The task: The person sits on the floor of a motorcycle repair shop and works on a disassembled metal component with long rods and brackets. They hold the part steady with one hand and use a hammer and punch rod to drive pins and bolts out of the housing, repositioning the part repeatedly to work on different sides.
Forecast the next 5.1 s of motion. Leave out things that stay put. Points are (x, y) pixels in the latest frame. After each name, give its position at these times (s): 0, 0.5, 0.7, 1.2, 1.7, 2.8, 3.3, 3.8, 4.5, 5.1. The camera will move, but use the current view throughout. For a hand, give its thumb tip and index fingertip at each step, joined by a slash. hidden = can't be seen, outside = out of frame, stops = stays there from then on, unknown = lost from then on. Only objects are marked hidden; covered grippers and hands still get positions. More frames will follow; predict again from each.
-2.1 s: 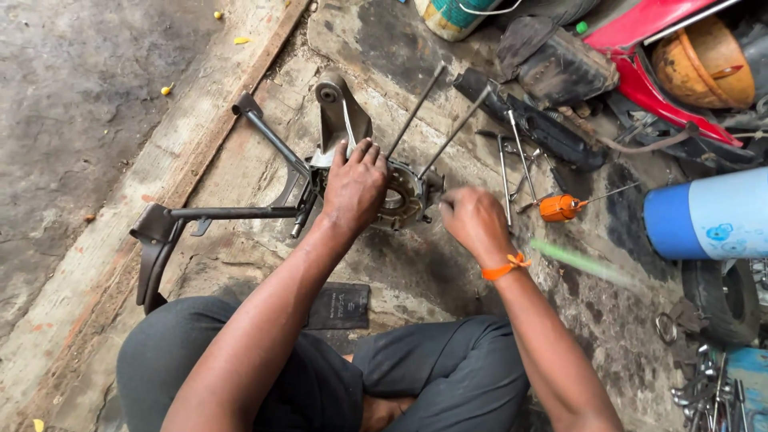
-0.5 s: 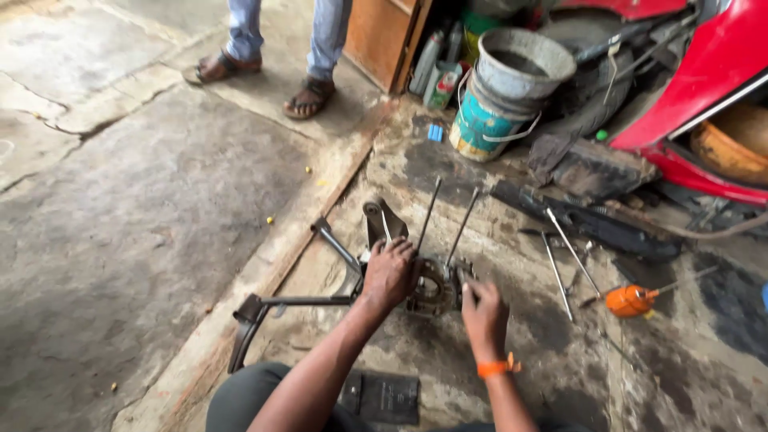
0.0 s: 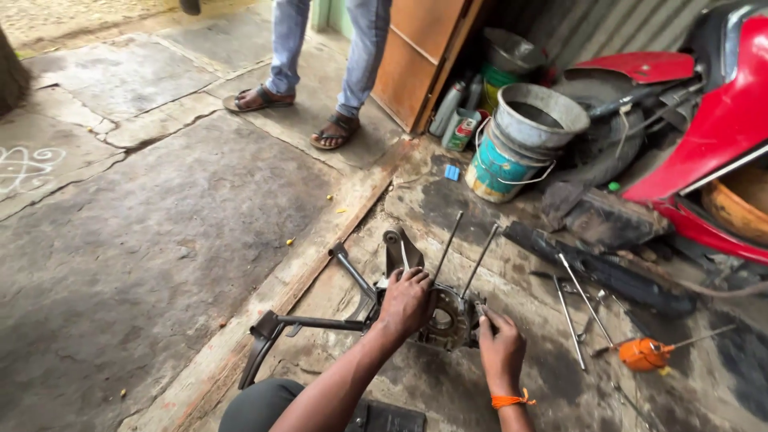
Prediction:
left hand: (435, 294)/(431, 278) (434, 292)/(432, 276) (435, 295)/(433, 277) (430, 298)/(428, 282) (429, 291)/(426, 279) (426, 291)/(422, 277) (421, 303)/(420, 285) (423, 293)/(423, 276) stops
right hand: (483, 316)/(485, 308) (484, 307)/(487, 297) (483, 309)/(487, 297) (479, 308)/(485, 308) (476, 304)/(481, 303) (472, 302)/(476, 299) (462, 307)/(466, 308) (473, 304)/(475, 298) (472, 319)/(472, 308) (465, 323)/(465, 316)

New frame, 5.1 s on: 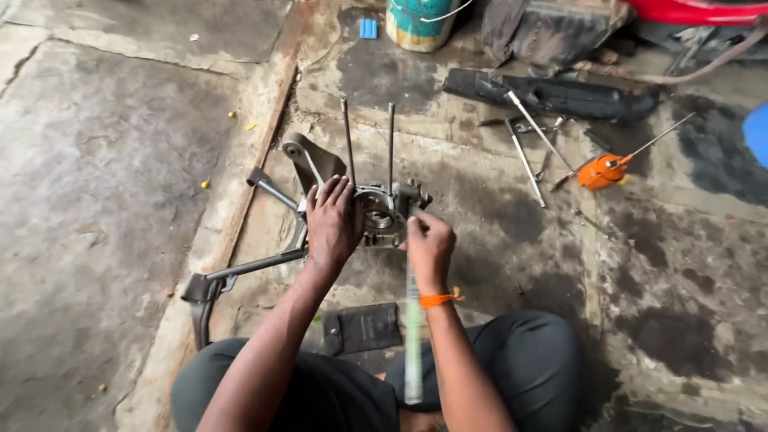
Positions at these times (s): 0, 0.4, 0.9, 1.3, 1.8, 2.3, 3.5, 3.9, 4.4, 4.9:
metal engine casing with long studs and stand: (365, 215) (366, 218) (367, 222) (364, 223) (360, 231) stops
green hacksaw blade: (413, 312) (412, 305) (409, 318) (411, 310) (412, 327) (413, 315) (392, 344) (401, 348) (400, 344) (397, 350)
left hand: (360, 209)/(352, 186) (358, 209)/(350, 188) (358, 211)/(350, 189) (357, 212)/(351, 192) (357, 218)/(349, 197) (355, 220)/(348, 198) (352, 220)/(347, 203) (354, 220)/(350, 204) (351, 220)/(345, 204) (348, 222)/(343, 205)
right hand: (411, 219)/(411, 211) (406, 216)/(406, 209) (409, 227)/(409, 218) (403, 221)/(404, 212) (399, 233)/(400, 223) (402, 227)/(404, 219) (409, 257)/(408, 252) (409, 254)/(408, 245) (405, 254)/(406, 245) (403, 260)/(405, 252)

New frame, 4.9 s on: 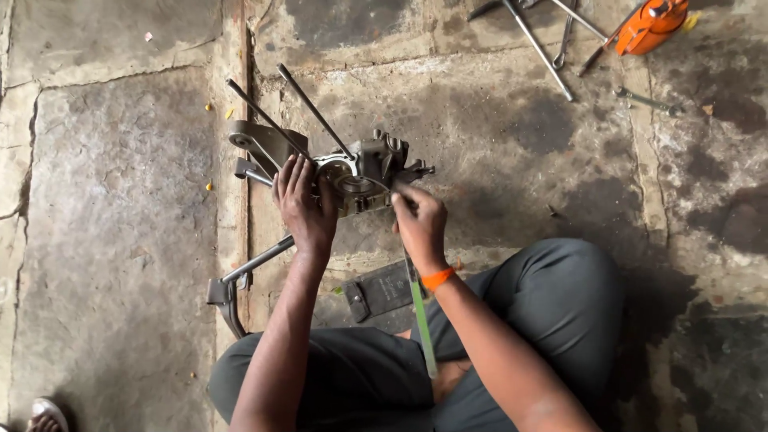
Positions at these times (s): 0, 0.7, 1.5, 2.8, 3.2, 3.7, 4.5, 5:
green hacksaw blade: (415, 286) (434, 305) (399, 284) (400, 278) (393, 295) (395, 292) (395, 268) (415, 288)
right hand: (394, 195)/(396, 183) (398, 201)/(396, 195) (394, 204)/(390, 196) (392, 204)/(390, 194) (393, 206)/(397, 195) (391, 203)/(394, 192) (393, 200)/(392, 202) (394, 201)/(395, 187)

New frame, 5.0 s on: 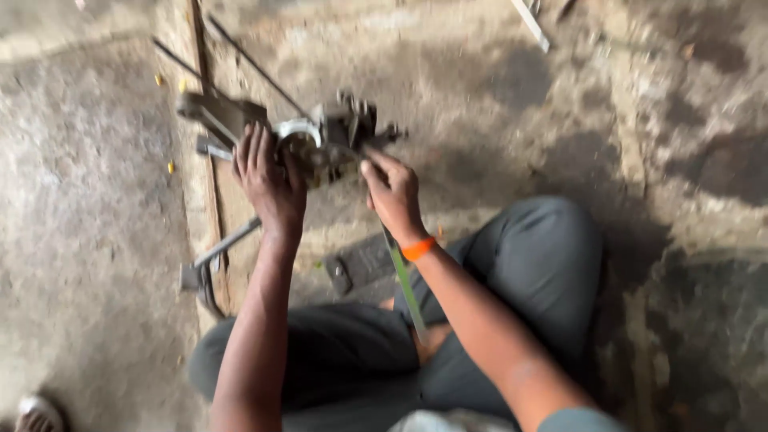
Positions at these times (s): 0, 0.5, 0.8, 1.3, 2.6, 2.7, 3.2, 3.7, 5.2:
green hacksaw blade: (395, 252) (404, 250) (417, 249) (418, 242) (389, 258) (389, 255) (384, 253) (387, 246) (415, 234)
right hand: (365, 163)/(365, 147) (375, 167)/(372, 156) (373, 164)/(371, 159) (378, 157)/(378, 155) (369, 175)/(370, 162) (371, 172)/(372, 163) (371, 173)/(375, 155) (369, 167)/(367, 152) (390, 146)/(390, 127)

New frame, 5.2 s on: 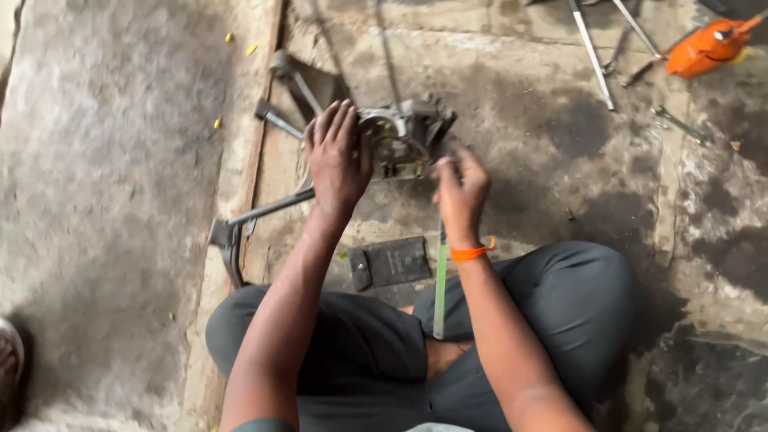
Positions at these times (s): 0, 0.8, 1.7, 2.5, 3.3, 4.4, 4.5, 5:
metal engine casing with long studs and stand: (378, 143) (355, 124) (349, 132) (349, 130) (348, 130) (350, 130) (348, 127) (350, 133)
green hacksaw blade: (442, 248) (427, 253) (440, 252) (450, 246) (435, 245) (397, 248) (401, 247) (404, 254)
left hand: (359, 130)/(347, 104) (316, 93)/(315, 112) (335, 101)/(318, 114) stops
right hand: (444, 159)/(448, 141) (409, 170)/(413, 167) (401, 179)/(406, 177) (405, 176)/(411, 176) (399, 168)/(405, 164) (373, 170)/(373, 178) (376, 171)/(375, 180) (396, 162)/(396, 173)

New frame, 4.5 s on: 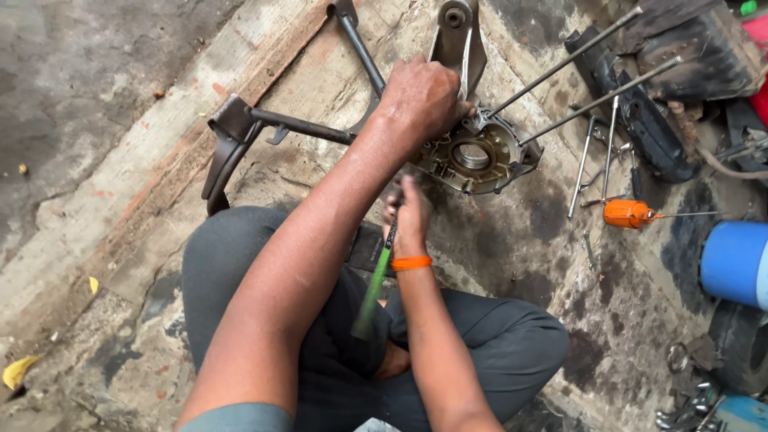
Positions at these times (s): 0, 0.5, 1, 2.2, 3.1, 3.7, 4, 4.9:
green hacksaw blade: (384, 258) (396, 269) (433, 270) (410, 251) (414, 264) (421, 273) (425, 267) (416, 271)
right hand: (412, 181)/(400, 185) (451, 195)/(438, 200) (453, 197)/(452, 203) (431, 192)/(424, 199) stops

